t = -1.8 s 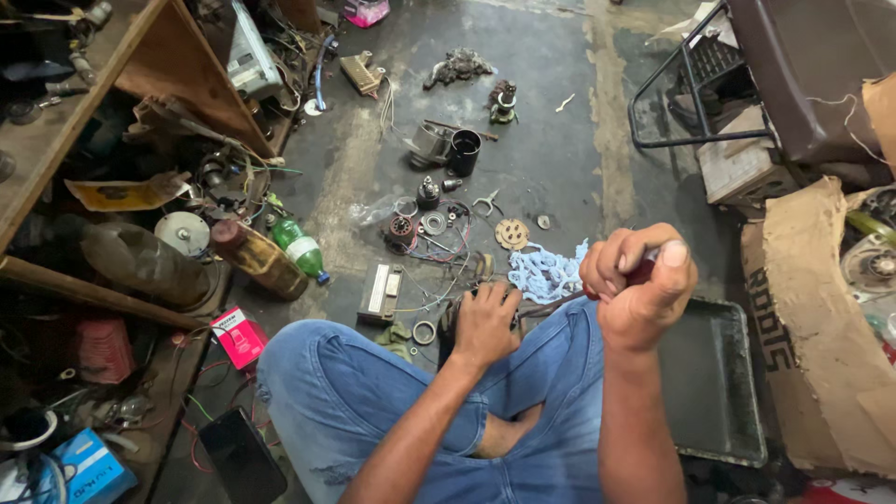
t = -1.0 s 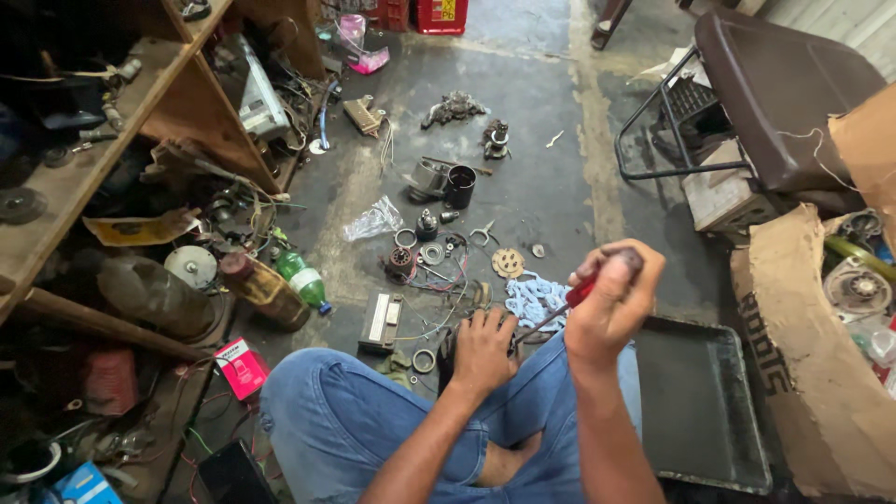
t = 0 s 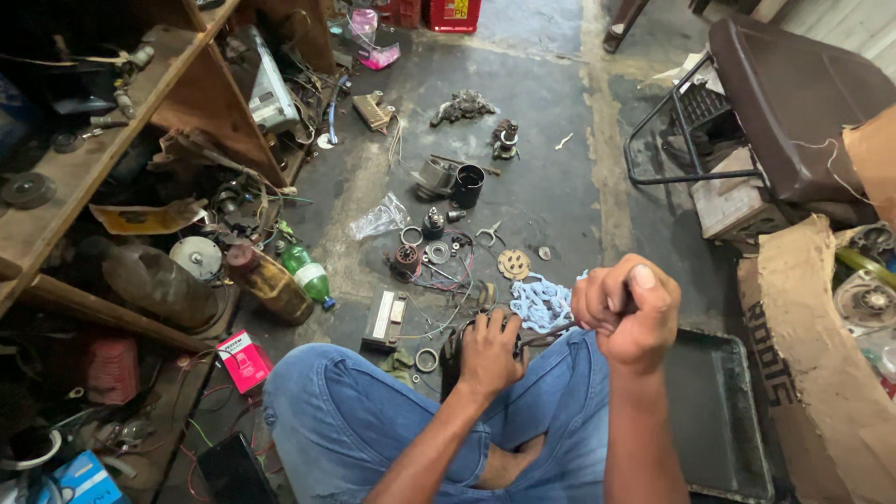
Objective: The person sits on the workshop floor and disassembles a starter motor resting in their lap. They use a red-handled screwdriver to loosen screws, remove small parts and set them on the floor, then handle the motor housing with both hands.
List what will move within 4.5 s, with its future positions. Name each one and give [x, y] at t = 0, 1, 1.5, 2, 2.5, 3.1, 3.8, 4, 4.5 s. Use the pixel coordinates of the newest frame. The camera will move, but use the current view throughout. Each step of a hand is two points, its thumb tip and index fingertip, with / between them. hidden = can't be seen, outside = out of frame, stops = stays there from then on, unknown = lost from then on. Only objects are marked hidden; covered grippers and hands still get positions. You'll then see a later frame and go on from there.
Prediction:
red-handled screwdriver: [580, 321] [569, 311] [575, 314] [588, 312] [578, 310] [628, 304] [617, 292] [633, 302] [621, 283]
round black starter motor housing: [462, 353] [461, 350] [463, 352] [461, 352] [462, 351] [465, 351] [493, 353] stops
left hand: [523, 350]/[515, 323] [522, 346]/[514, 320] [525, 349]/[518, 321] [525, 349]/[516, 322] [526, 348]/[516, 321] [527, 365]/[516, 319] [462, 351]/[463, 343] [445, 353]/[449, 349] [434, 358]/[440, 355]
right hand: [646, 270]/[623, 306] [626, 272]/[603, 296] [636, 273]/[608, 301] [676, 280]/[639, 267] [639, 264]/[611, 286] [621, 283]/[627, 287] [577, 300]/[582, 281] [588, 302]/[605, 280] [506, 337]/[506, 324]

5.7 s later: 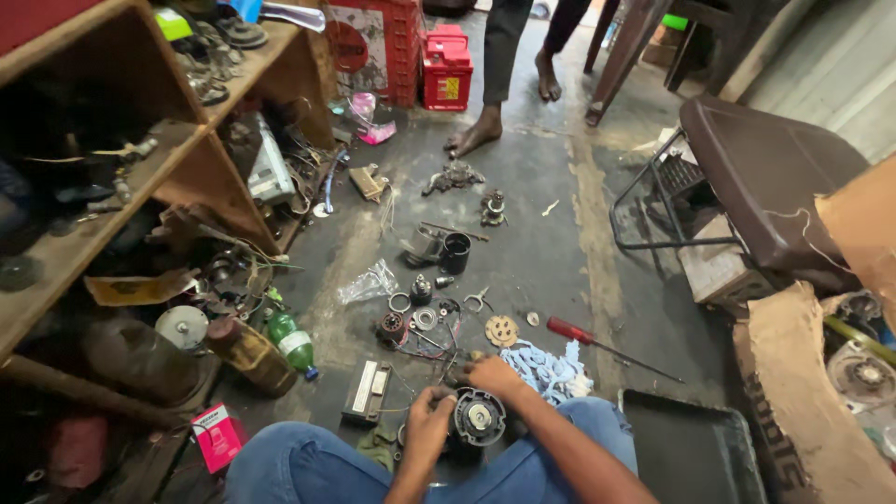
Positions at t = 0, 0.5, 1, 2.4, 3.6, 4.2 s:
left hand: [455, 389]/[457, 386] [469, 399]/[464, 395] [475, 418]/[474, 405] [482, 425]/[487, 405] [481, 404]/[481, 388] [484, 398]/[485, 381]
right hand: [459, 384]/[443, 375] [485, 356]/[489, 341] [515, 394]/[521, 385] [492, 417]/[497, 404] [486, 396]/[496, 389] [493, 394]/[495, 386]

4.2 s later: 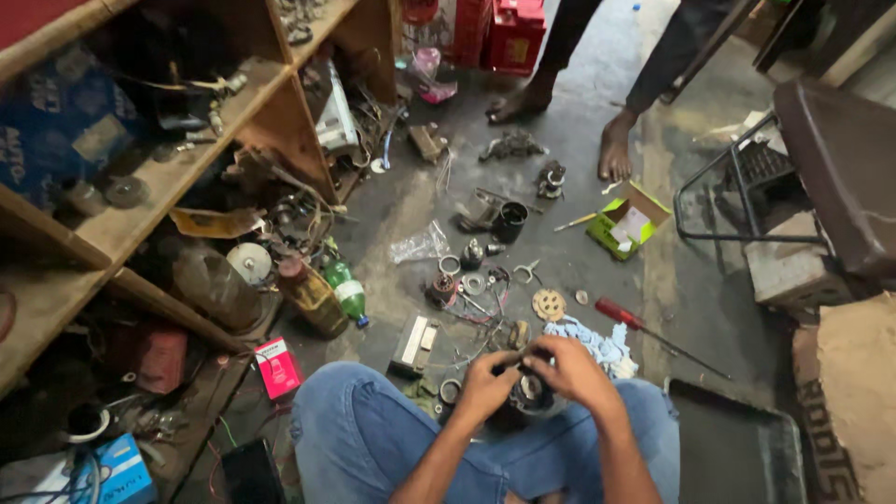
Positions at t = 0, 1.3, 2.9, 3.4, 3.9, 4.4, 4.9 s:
left hand: [519, 366]/[520, 350] [525, 361]/[530, 353] [537, 365]/[542, 359] [545, 360]/[543, 346] [547, 346]/[534, 335] [523, 330]/[519, 321] [487, 353]/[490, 337]
right hand: [528, 363]/[530, 356] [528, 362]/[529, 349] [542, 364]/[544, 349] [456, 203]/[457, 172] unknown

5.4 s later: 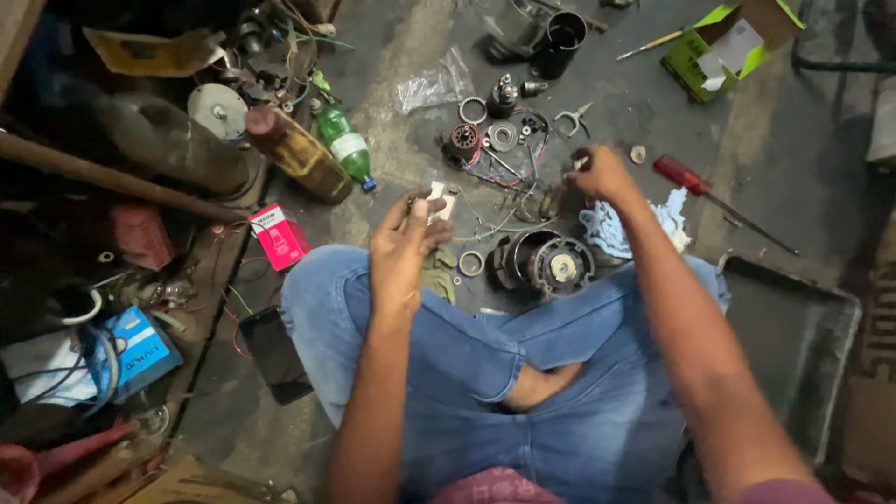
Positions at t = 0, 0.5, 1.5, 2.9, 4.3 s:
small metal-based bulb: [414, 203] [410, 164] [442, 173] [436, 193] [435, 193]
thin blue-grey test wire: [511, 217] [520, 193] [512, 195] [489, 230] [471, 222]
left hand: [421, 207]/[428, 192] [416, 167]/[415, 153] [449, 174]/[444, 160] [438, 197]/[438, 179] [437, 202]/[435, 183]
right hand: [559, 173]/[564, 153] [571, 117]/[574, 108] [582, 151]/[578, 136] [528, 128]/[534, 123] [466, 188]/[466, 176]

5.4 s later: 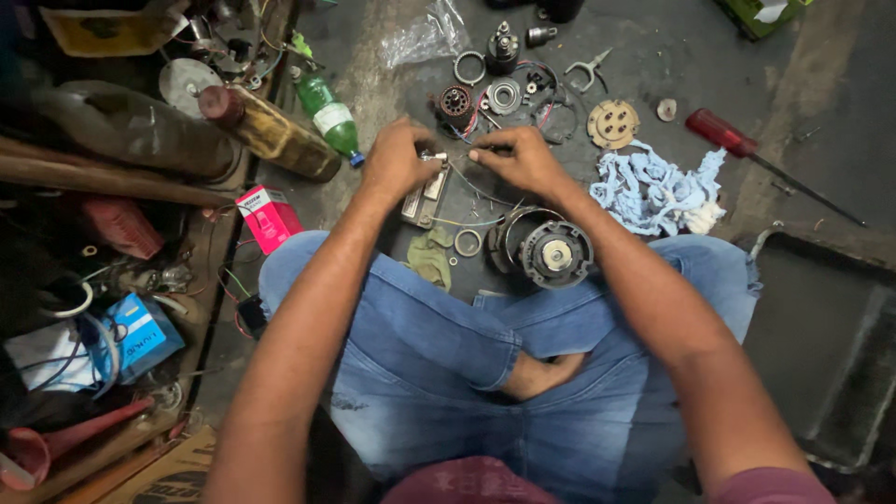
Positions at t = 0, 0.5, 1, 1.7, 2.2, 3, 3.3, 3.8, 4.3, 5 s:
small grey battery with white label: [424, 193] [424, 193] [424, 193] [424, 193] [424, 193] [424, 193] [424, 193] [429, 183] [408, 181] [408, 181]
small metal-based bulb: [435, 157] [434, 158] [433, 157] [432, 158] [458, 141] [448, 140] [446, 141] hidden hidden hidden
left hand: [439, 162]/[439, 142] [440, 163]/[438, 141] [439, 165]/[438, 143] [437, 161]/[436, 141] [480, 145]/[478, 118] [475, 145]/[470, 135] [479, 145]/[473, 143] [450, 191]/[395, 143] [468, 176]/[473, 148] [519, 143]/[509, 143]
right hand: [469, 154]/[472, 141] [467, 155]/[469, 143] [464, 156]/[463, 143] [471, 147]/[471, 135] [497, 141]/[495, 133] [493, 151]/[493, 134] [488, 158]/[485, 143] [482, 146]/[490, 136] [494, 168]/[502, 156] [569, 91]/[553, 80]

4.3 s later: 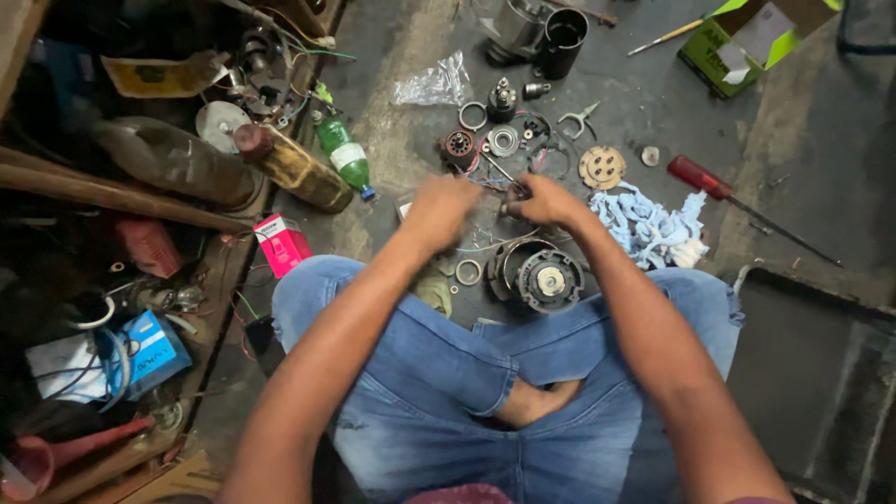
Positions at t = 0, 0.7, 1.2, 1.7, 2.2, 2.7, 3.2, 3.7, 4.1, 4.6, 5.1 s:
small metal-based bulb: hidden hidden hidden [489, 161] [489, 169] [497, 164] [493, 158] [499, 163] [509, 166] stops
thin blue-grey test wire: [490, 231] hidden hidden [520, 191] [519, 180] [521, 156] [528, 161] [522, 165] [524, 182] stops
left hand: [471, 212]/[476, 187] [519, 183]/[509, 184] [526, 167]/[506, 147] [479, 139]/[508, 144] [480, 147]/[500, 161] [495, 151]/[502, 150] [497, 165]/[495, 146] [502, 171]/[500, 152] [510, 175]/[507, 155] stops
right hand: [494, 205]/[503, 195] [564, 138]/[549, 128] [571, 114]/[546, 133] [568, 133]/[561, 165] [566, 147]/[568, 181] [570, 142]/[566, 174] [594, 134]/[581, 142] [536, 174]/[544, 166] [534, 177]/[537, 165] [539, 177]/[549, 165] [533, 178]/[532, 168]

